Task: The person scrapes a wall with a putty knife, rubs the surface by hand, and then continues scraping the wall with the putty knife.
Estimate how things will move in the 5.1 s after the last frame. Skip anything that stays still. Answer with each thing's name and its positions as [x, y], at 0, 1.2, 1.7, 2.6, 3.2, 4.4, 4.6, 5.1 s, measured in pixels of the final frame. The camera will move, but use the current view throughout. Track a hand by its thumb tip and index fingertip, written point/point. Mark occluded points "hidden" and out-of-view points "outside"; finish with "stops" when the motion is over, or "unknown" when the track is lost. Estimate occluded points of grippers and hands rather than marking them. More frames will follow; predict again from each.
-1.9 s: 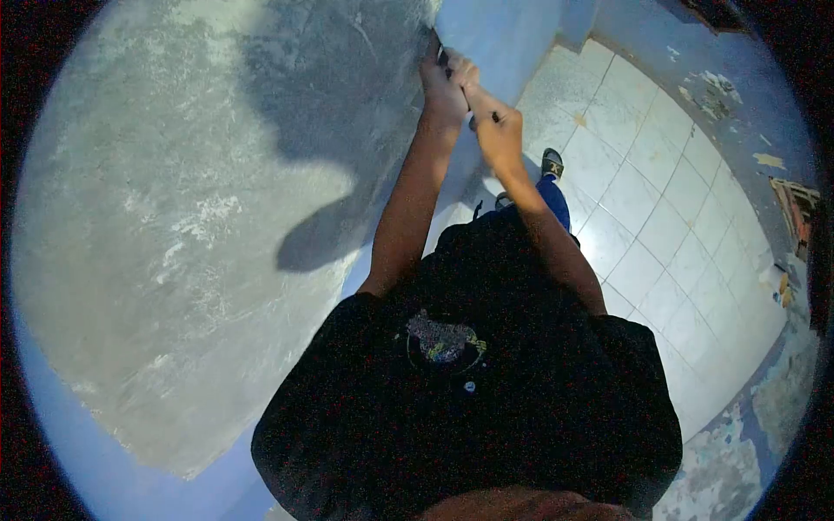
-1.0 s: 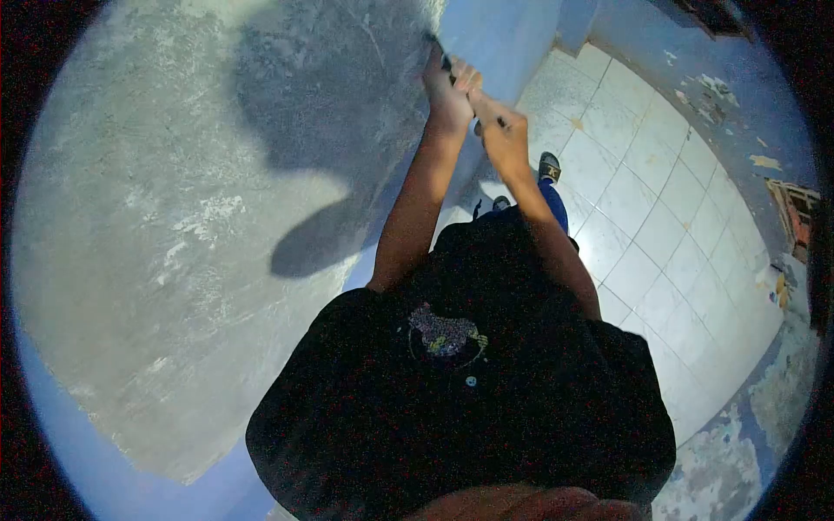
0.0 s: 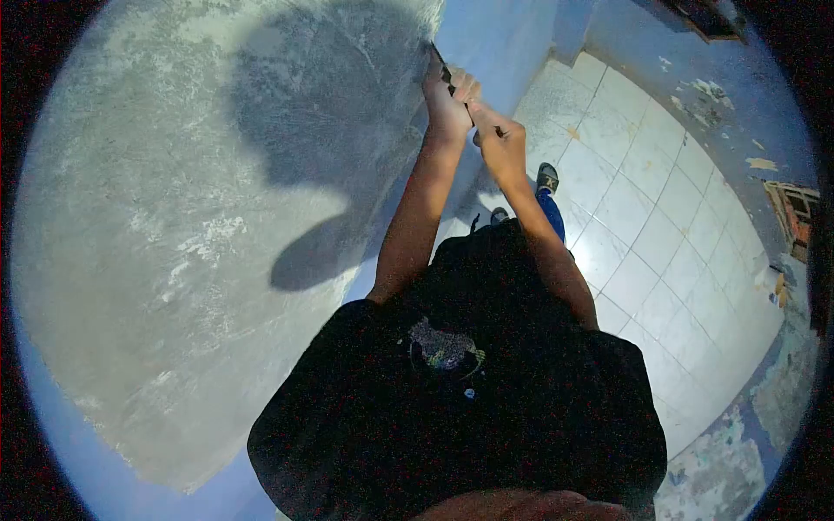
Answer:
metal putty knife with black handle: [453, 91] [443, 93] [445, 94] [443, 90] [453, 85] [566, 166] [612, 284] [560, 232]
left hand: [424, 68]/[437, 84] [436, 75]/[444, 70] [426, 73]/[435, 87] [430, 82]/[439, 71] [444, 69]/[445, 61] [429, 227]/[437, 224] [435, 302]/[442, 303] [451, 285]/[459, 288]
right hand: [470, 115]/[465, 118] [466, 113]/[461, 111] [468, 112]/[463, 116] [467, 105]/[467, 125] [473, 106]/[467, 106] [567, 177]/[565, 182] [605, 279]/[606, 279] [554, 239]/[561, 248]

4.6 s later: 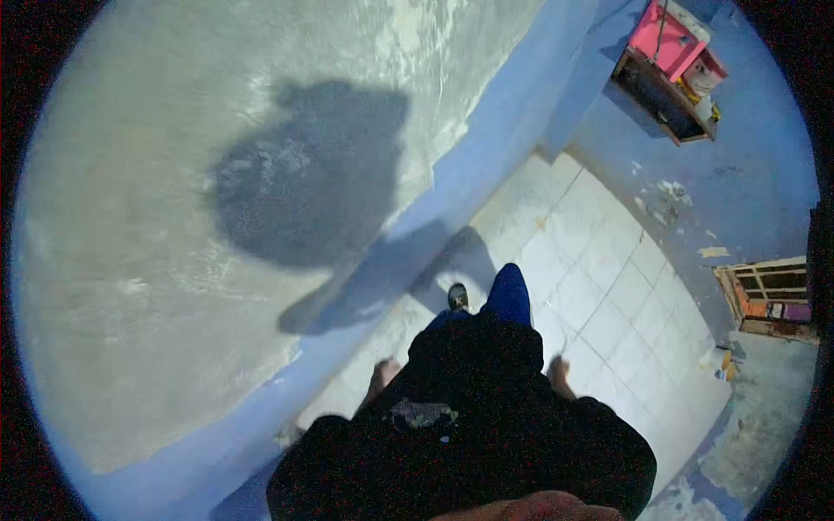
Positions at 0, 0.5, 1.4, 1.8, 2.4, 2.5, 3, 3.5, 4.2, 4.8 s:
metal putty knife with black handle: [562, 356] [523, 298] [518, 348] [514, 368] [551, 406] [546, 418] [514, 363] [503, 365] [451, 204] [447, 209]
left hand: [393, 350]/[398, 354] [412, 335]/[419, 340] [402, 394]/[404, 395] [412, 376]/[413, 375] [399, 400]/[405, 400] [396, 397]/[402, 397] [420, 347]/[421, 351] [424, 378]/[419, 374] [403, 250]/[391, 253] [426, 233]/[422, 232]
right hand: [556, 350]/[556, 351] [516, 303]/[522, 313] [549, 437]/[544, 445] [511, 372]/[516, 381] [540, 404]/[541, 405] [537, 413]/[538, 416] [505, 372]/[506, 376] [507, 376]/[512, 377] [452, 216]/[456, 202] [453, 219]/[452, 210]

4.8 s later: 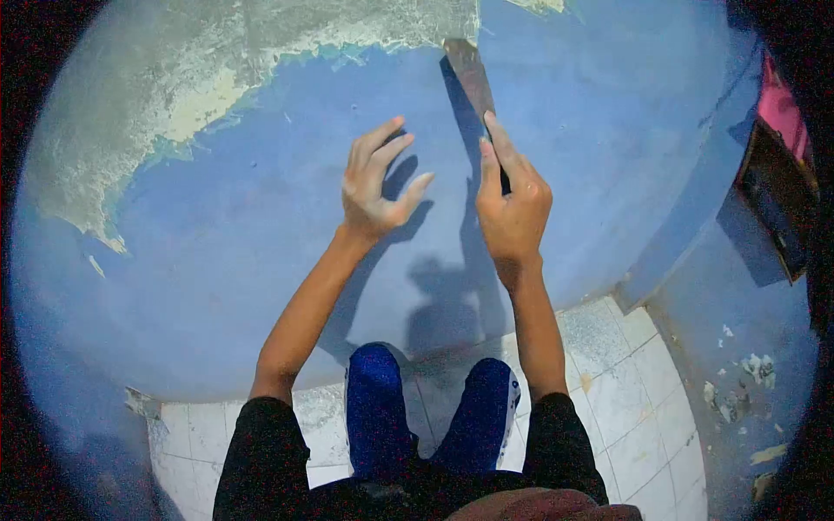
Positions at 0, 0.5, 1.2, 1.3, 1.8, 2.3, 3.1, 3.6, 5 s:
metal putty knife with black handle: [485, 111] [486, 122] [481, 110] [483, 100] [489, 97] [508, 124] [490, 122] [493, 111] [501, 113]
left hand: [418, 173]/[409, 138] [432, 112]/[441, 117] [481, 64]/[504, 89] [483, 58]/[505, 81] [480, 37]/[509, 66] [489, 89]/[503, 138] [493, 151]/[510, 183] [493, 143]/[511, 175] [500, 132]/[524, 170]
right hand: [488, 151]/[494, 119] [489, 157]/[493, 129] [486, 154]/[487, 127] [488, 144]/[488, 116] [495, 132]/[502, 118] [501, 78]/[496, 93] [479, 66]/[477, 81] [481, 56]/[479, 74] [482, 53]/[483, 69]

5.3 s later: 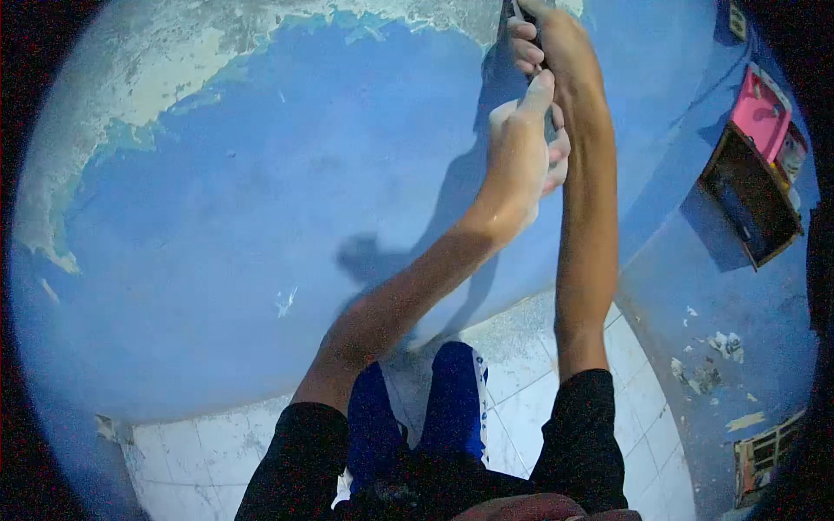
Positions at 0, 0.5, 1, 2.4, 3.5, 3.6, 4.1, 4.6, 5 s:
metal putty knife with black handle: [538, 52] [527, 116] [538, 92] [532, 97] [533, 97] [541, 59] [532, 108] [539, 99] [533, 108]
left hand: [536, 73]/[553, 120] [525, 135]/[541, 180] [539, 112]/[557, 158] [536, 116]/[549, 164] [540, 104]/[555, 149] [542, 84]/[557, 130] [540, 120]/[552, 164] [548, 117]/[560, 160] [541, 123]/[553, 169]
right hand: outside/[518, 16] [515, 49]/[508, 66] [521, 27]/[514, 40] [517, 37]/[511, 47] [518, 15]/[518, 33] [516, 1]/[514, 18] [511, 33]/[508, 46] [516, 30]/[517, 46] [516, 40]/[510, 51]

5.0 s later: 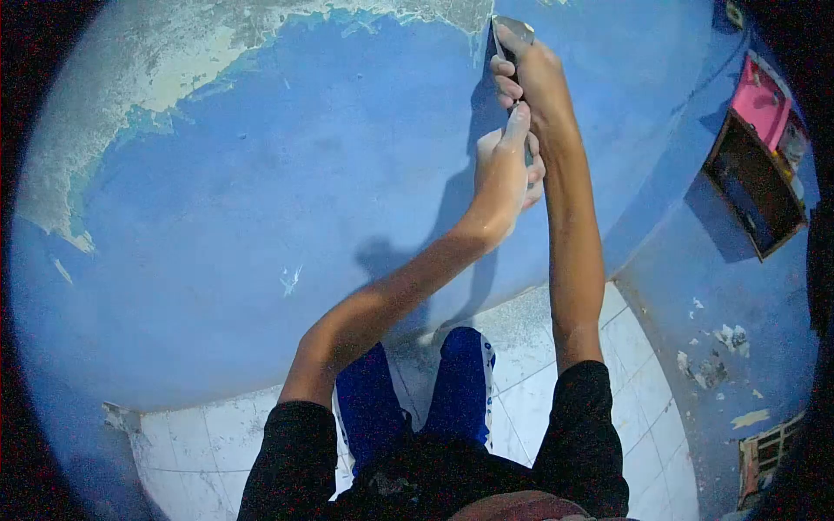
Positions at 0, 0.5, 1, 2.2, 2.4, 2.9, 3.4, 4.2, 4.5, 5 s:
metal putty knife with black handle: [519, 89] [520, 91] [520, 70] [519, 92] [525, 74] [533, 45] [524, 73] [516, 72] [466, 284] [397, 356]
left hand: [525, 101]/[540, 143] [532, 105]/[547, 145] [525, 93]/[536, 133] [529, 101]/[544, 142] [532, 93]/[546, 132] [535, 78]/[551, 117] [534, 80]/[549, 121] [520, 94]/[533, 138] [464, 304]/[469, 328] [389, 358]/[410, 381]
right hand: [501, 27]/[497, 38] [504, 33]/[502, 44] [501, 18]/[502, 38] [502, 25]/[504, 41] [502, 18]/[503, 34] outside/[509, 16] [502, 12]/[502, 29] [500, 15]/[503, 38] [466, 253]/[469, 248] [408, 379]/[403, 380]

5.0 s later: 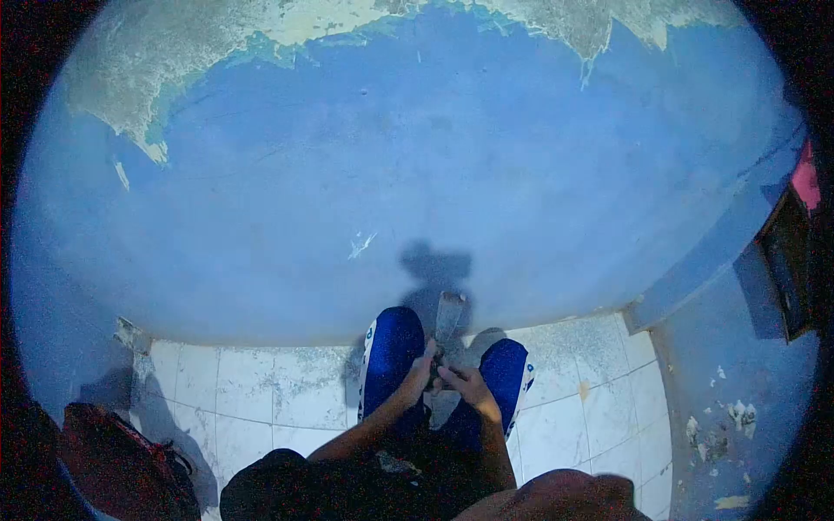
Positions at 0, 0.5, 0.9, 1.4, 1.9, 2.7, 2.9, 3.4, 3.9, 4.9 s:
metal putty knife with black handle: [440, 344] [453, 353] [510, 322] [628, 191] [595, 130] [593, 136] [591, 129] [600, 122] [609, 128] [595, 124]
left hand: [432, 344]/[445, 371] [445, 354]/[449, 379] [453, 332]/[458, 351] [585, 84]/[630, 154] [585, 64]/[593, 84] [584, 69]/[585, 88] [588, 63]/[587, 79] [592, 62]/[588, 81] [594, 65]/[595, 91] [587, 58]/[590, 83]
right hand: [445, 369]/[439, 370] [449, 368]/[450, 367] [500, 337]/[497, 336] [604, 228]/[624, 206] [598, 166]/[608, 147] [595, 169]/[606, 150] [592, 156]/[602, 140] [603, 148]/[612, 137] [616, 158]/[623, 146] [598, 146]/[608, 135]

